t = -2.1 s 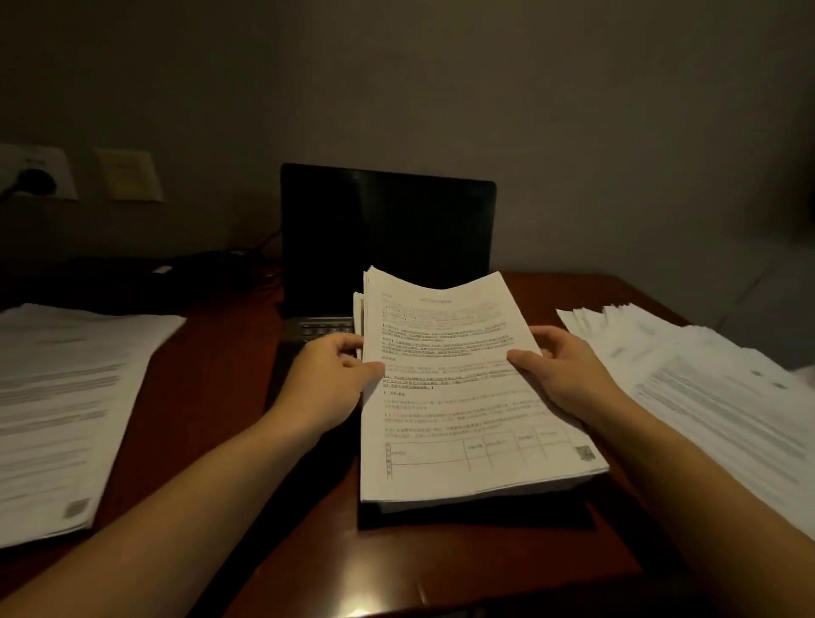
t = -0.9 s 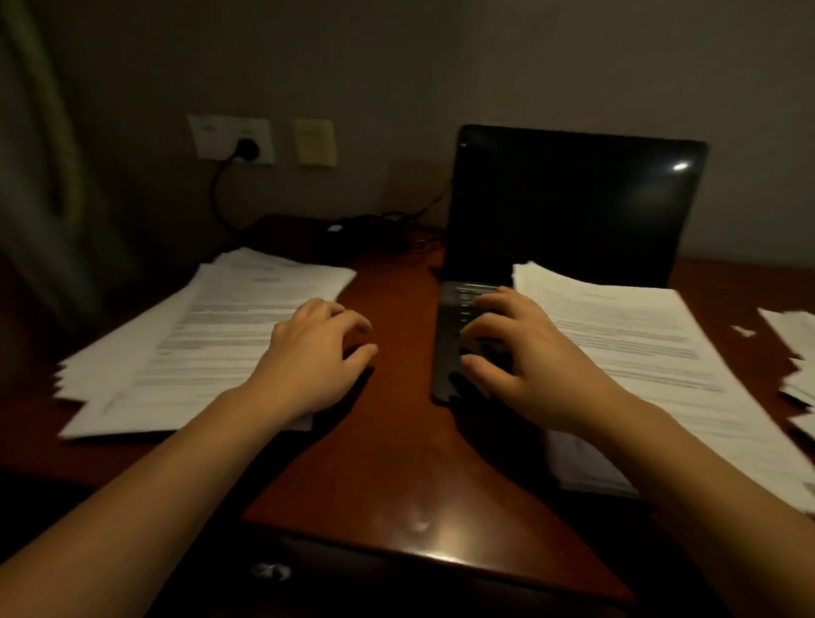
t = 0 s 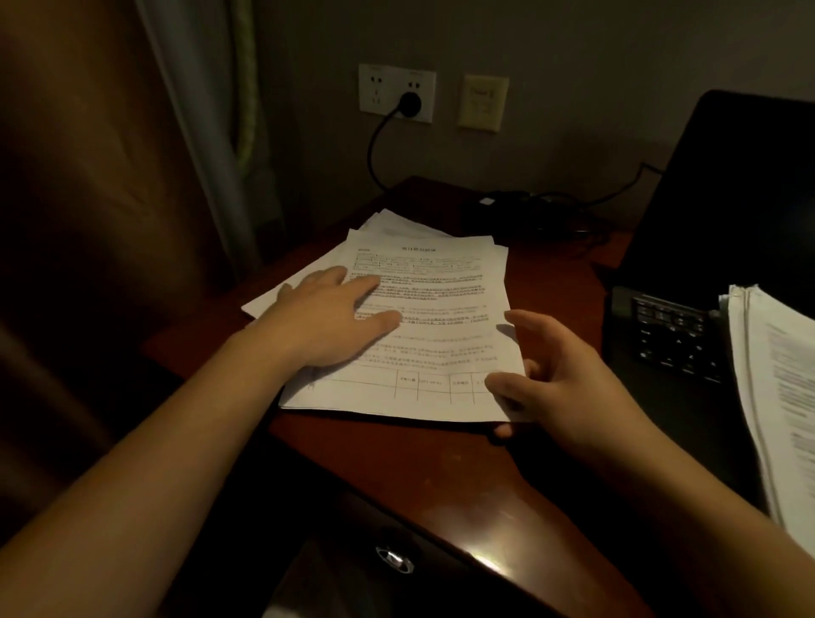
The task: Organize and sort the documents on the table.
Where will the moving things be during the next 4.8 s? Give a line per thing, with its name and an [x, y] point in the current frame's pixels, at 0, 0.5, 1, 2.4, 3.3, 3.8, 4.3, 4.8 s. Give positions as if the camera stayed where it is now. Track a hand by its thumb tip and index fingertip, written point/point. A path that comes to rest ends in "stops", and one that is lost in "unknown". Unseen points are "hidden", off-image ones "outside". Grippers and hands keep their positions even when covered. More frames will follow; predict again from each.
sheaf of printed documents: [407, 325] [425, 322] [417, 317] [424, 312] [424, 309] [416, 314] [419, 308] [426, 311]
left hand: [403, 313]/[377, 270] [460, 377]/[465, 335] [487, 404]/[485, 354] [430, 340]/[445, 279] [431, 350]/[466, 302] [424, 400]/[450, 388] [483, 400]/[482, 324] [450, 378]/[462, 351]
right hand: [488, 382]/[504, 307] [514, 362]/[527, 297] [496, 375]/[521, 306] [503, 362]/[532, 291] [497, 372]/[542, 294] [493, 395]/[540, 294] [502, 380]/[536, 295] [496, 355]/[539, 286]

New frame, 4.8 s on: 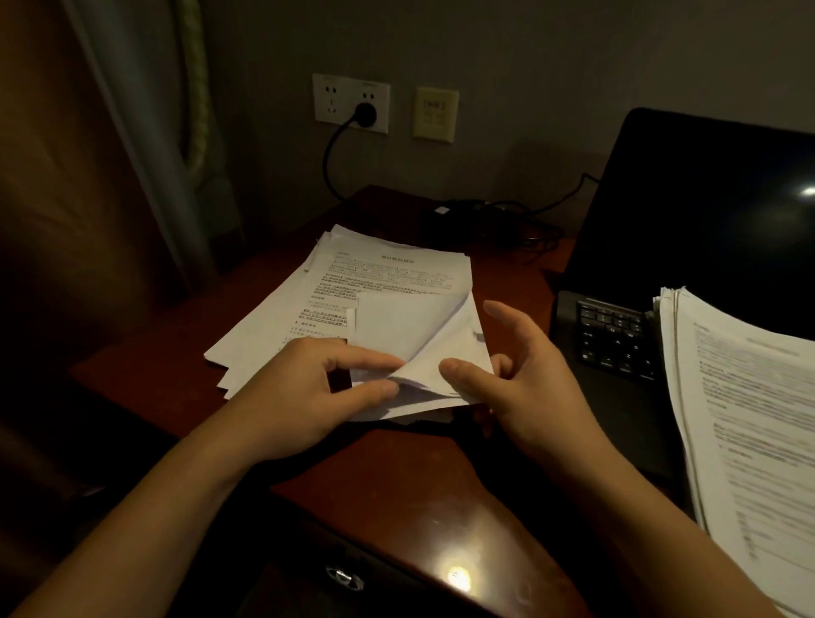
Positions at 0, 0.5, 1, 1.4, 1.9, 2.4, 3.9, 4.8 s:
left hand: [393, 390]/[408, 362] [374, 349]/[381, 343] [395, 380]/[408, 340] [392, 378]/[415, 345] [375, 351]/[376, 355] [402, 419]/[414, 362] [377, 363]/[370, 344] [378, 354]/[373, 318]
right hand: [441, 364]/[483, 294] [457, 373]/[486, 297] [444, 367]/[480, 298] [442, 369]/[480, 293] [447, 376]/[487, 291] [444, 374]/[483, 296] [457, 369]/[488, 302] [455, 369]/[485, 304]

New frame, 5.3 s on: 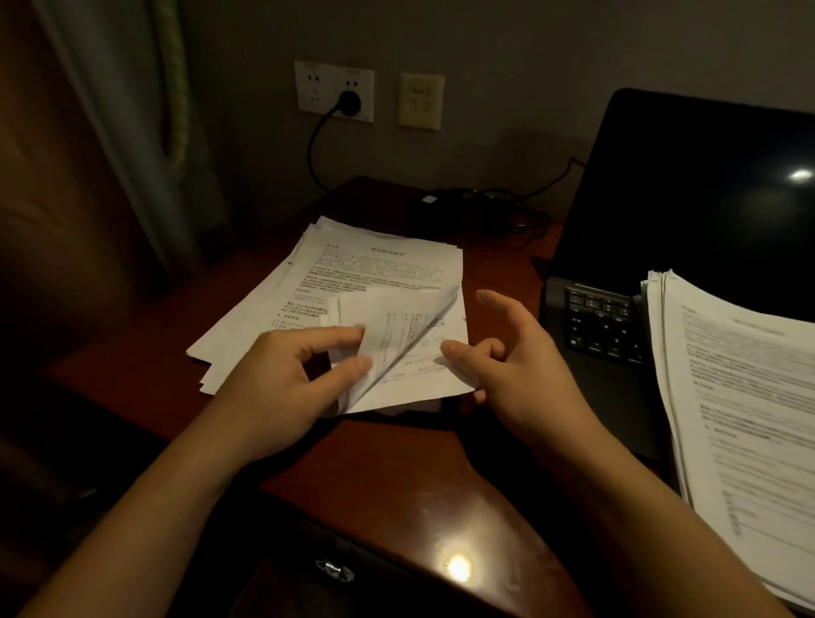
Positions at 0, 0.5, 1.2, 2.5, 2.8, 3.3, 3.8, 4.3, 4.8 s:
sheaf of printed documents: [369, 313] [370, 312] [439, 351] [455, 136] [437, 182] [427, 194] [526, 257] [722, 401] [739, 402]
left hand: [368, 359]/[381, 333] [356, 351]/[369, 286] [404, 354]/[410, 316] [316, 68]/outside [325, 159]/[298, 93] [304, 192]/[325, 182] [432, 225]/[459, 226] [689, 334]/[701, 368] [727, 376]/[685, 377]
right hand: [445, 344]/[475, 287] [461, 330]/[496, 271] [503, 339]/[555, 233] [553, 119]/outside [509, 208]/[601, 122] [486, 220]/[498, 187] [630, 235]/[627, 214] outside outside

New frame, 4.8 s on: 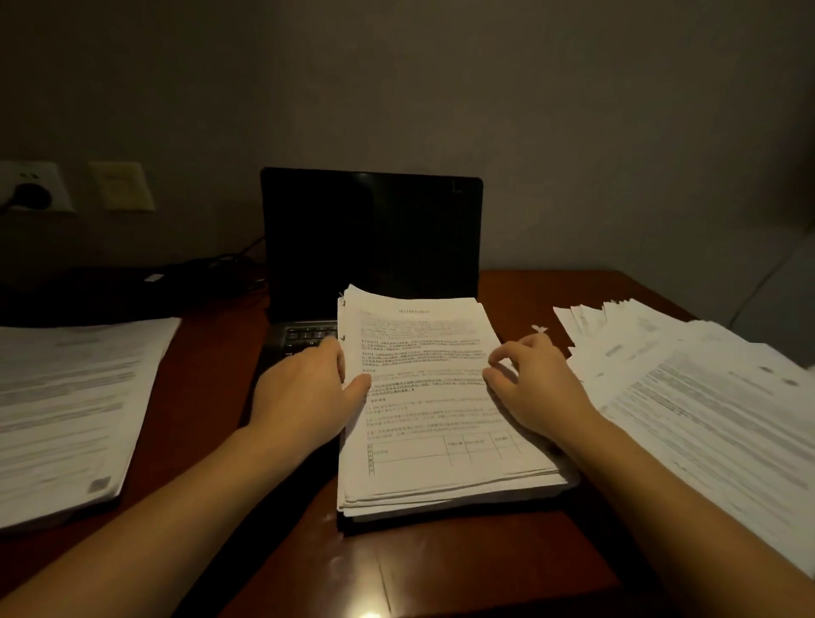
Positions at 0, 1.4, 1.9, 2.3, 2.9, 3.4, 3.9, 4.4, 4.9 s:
sheaf of printed documents: [70, 408] outside outside outside outside [8, 428] [4, 428] [8, 429] [11, 428]
left hand: [368, 363]/[341, 374] [50, 453]/[75, 417] [23, 498]/[43, 446] [13, 486]/[24, 428] [35, 493]/[47, 436] outside [36, 495]/[44, 443] outside [0, 465]/outside
right hand: [480, 367]/[487, 357] [100, 466]/[142, 383] [66, 474]/[120, 372] [70, 471]/[118, 377] [90, 453]/[129, 369] [108, 445]/[141, 365] [94, 441]/[136, 371] [102, 447]/[135, 372] [108, 444]/[148, 366]

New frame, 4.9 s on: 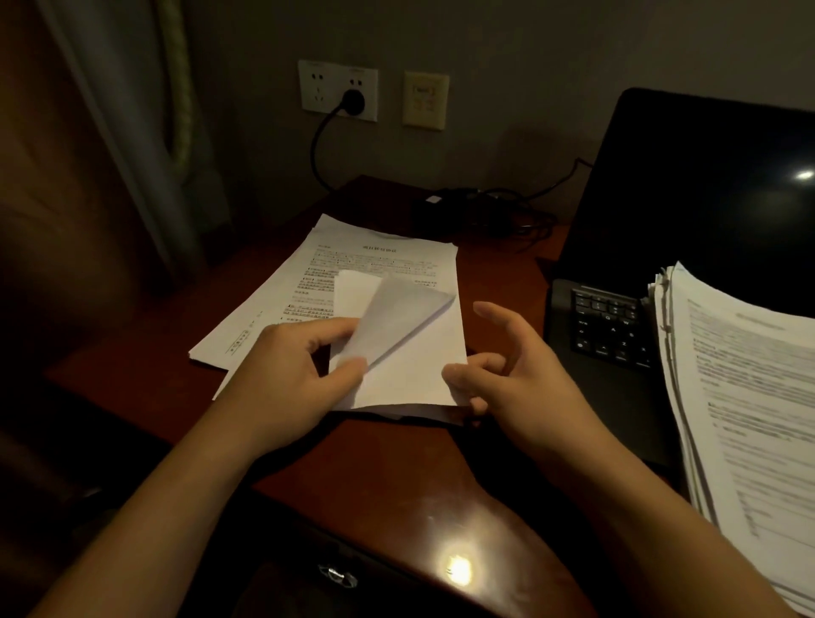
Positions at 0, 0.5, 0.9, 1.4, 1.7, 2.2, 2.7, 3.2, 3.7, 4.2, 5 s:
left hand: [368, 350]/[381, 316] [398, 391]/[411, 325] [368, 336]/[359, 348] [373, 348]/[369, 347] [398, 389]/[392, 328] [375, 352]/[396, 346] [378, 349]/[396, 330] [348, 343]/[385, 326] [395, 384]/[402, 346] [365, 337]/[376, 277] [358, 333]/[360, 342]
right hand: [443, 364]/[474, 296] [430, 357]/[464, 296] [441, 368]/[471, 294] [438, 359]/[469, 294] [455, 339]/[485, 271] [445, 372]/[497, 287] [461, 340]/[512, 256] [396, 387]/[450, 275] [438, 370]/[497, 279] [447, 367]/[493, 282] [444, 366]/[491, 281]

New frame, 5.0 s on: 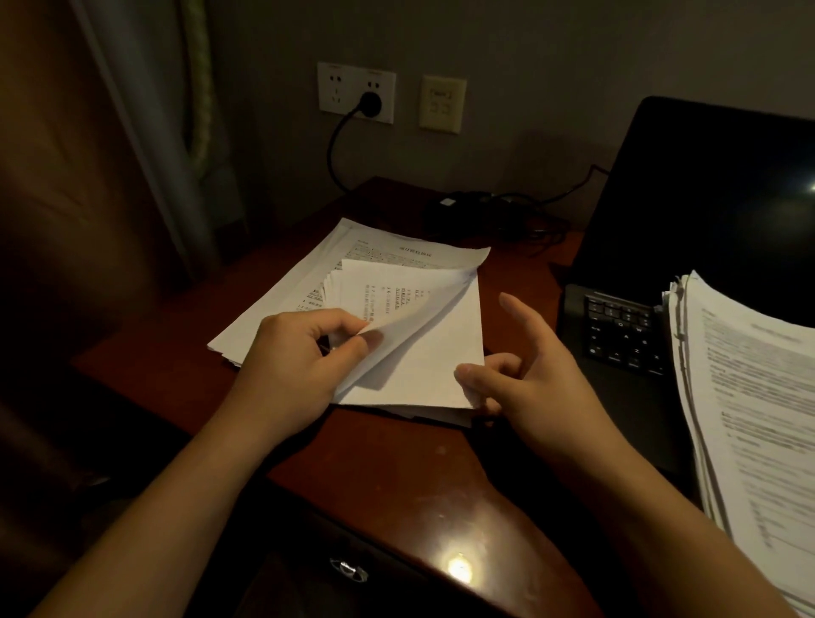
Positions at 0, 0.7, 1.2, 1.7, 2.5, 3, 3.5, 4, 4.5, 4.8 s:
sheaf of printed documents: [388, 316] [383, 313] [383, 313] [430, 327] [456, 304] [463, 175] [445, 192] [608, 272] outside outside
left hand: [375, 332]/[376, 340] [411, 396]/[414, 355] [382, 338]/[376, 352] [399, 362]/[405, 355] [374, 250]/[384, 240] [357, 146]/[359, 133] [346, 199]/[362, 200] [501, 258]/[527, 236] [745, 381]/[732, 283] [735, 413]/[741, 391]
right hand: [458, 367]/[506, 284] [455, 361]/[504, 288] [460, 368]/[507, 288] [523, 292]/[557, 268] [531, 317]/[591, 234] [548, 203]/[552, 176] [519, 246]/[516, 220] [706, 293]/[698, 263] outside outside

